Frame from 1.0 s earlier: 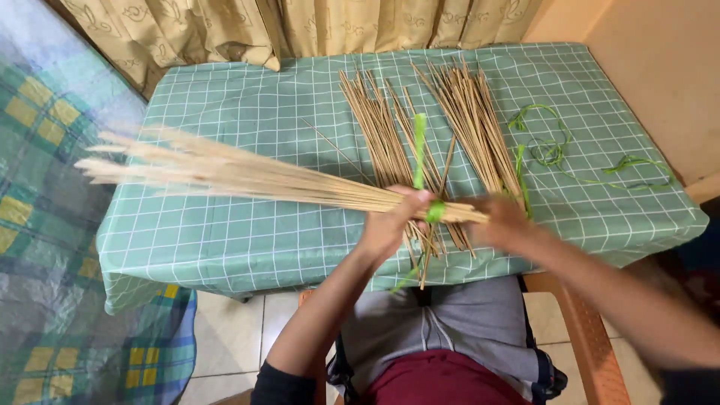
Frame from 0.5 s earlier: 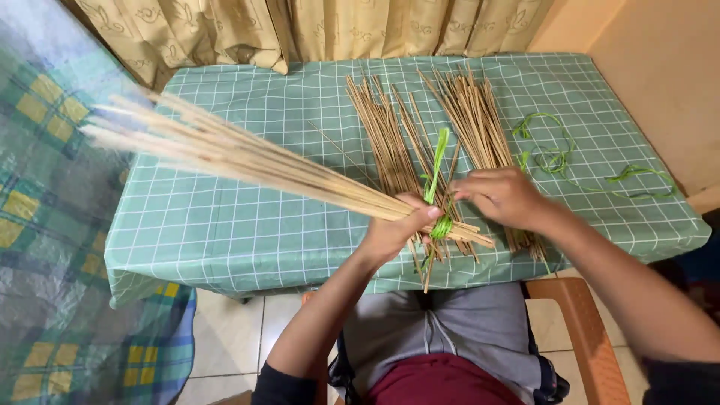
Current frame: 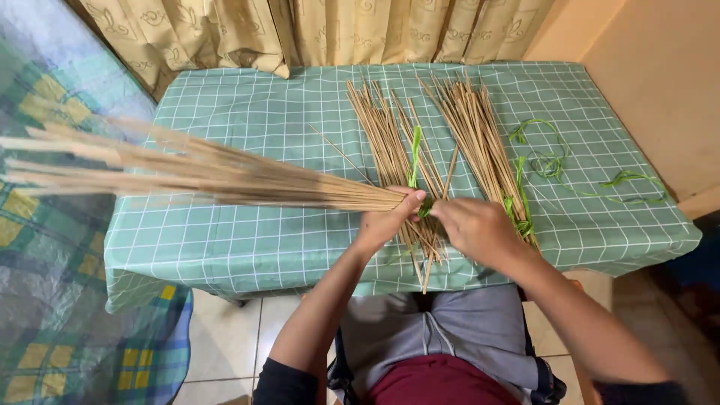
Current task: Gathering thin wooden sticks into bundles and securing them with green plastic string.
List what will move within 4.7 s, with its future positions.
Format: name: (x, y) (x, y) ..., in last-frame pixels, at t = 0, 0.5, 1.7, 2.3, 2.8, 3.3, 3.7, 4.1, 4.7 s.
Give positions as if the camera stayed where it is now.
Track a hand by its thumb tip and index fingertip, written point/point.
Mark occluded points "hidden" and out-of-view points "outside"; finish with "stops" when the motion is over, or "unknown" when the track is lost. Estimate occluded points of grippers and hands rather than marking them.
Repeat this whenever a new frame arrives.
bundle of thin wooden sticks: (245, 182) (266, 158) (265, 175) (250, 173) (239, 181) (241, 178) (272, 179) (293, 164) (339, 121)
green plastic string: (423, 207) (416, 205) (421, 218) (420, 213) (432, 209) (426, 205) (429, 212) (423, 212) (431, 228)
left hand: (426, 193)/(422, 191) (414, 192)/(407, 181) (421, 199)/(424, 200) (430, 204)/(424, 209) (432, 213)/(428, 215) (428, 202)/(427, 203) (416, 191)/(421, 199) (403, 193)/(407, 197) (436, 191)/(413, 188)
right hand: (443, 207)/(432, 203) (425, 199)/(427, 187) (430, 210)/(424, 203) (439, 204)/(435, 188) (443, 206)/(436, 184) (434, 207)/(428, 196) (457, 200)/(459, 176) (458, 208)/(464, 181) (416, 233)/(427, 183)

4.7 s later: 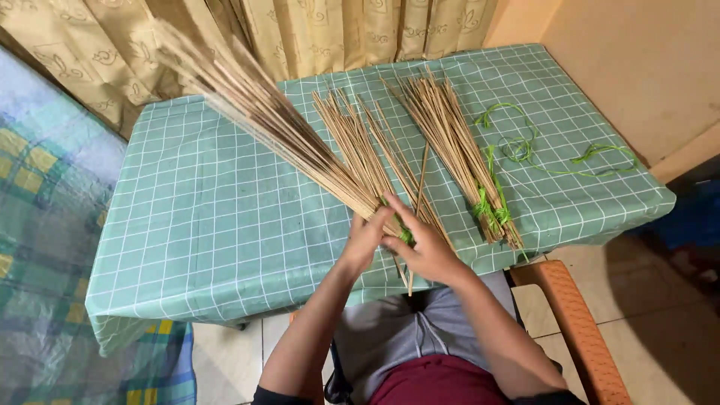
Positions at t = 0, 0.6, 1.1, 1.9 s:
bundle of thin wooden sticks: (295, 141) (471, 122) (454, 150) (454, 150)
green plastic string: (404, 233) (451, 217) (487, 205) (487, 205)
left hand: (403, 196)/(386, 193) (362, 191)/(373, 197) (369, 190)/(366, 195) (349, 180)/(344, 179)
right hand: (391, 239)/(394, 188) (492, 198)/(500, 172) (479, 192)/(485, 178) (406, 222)/(408, 208)

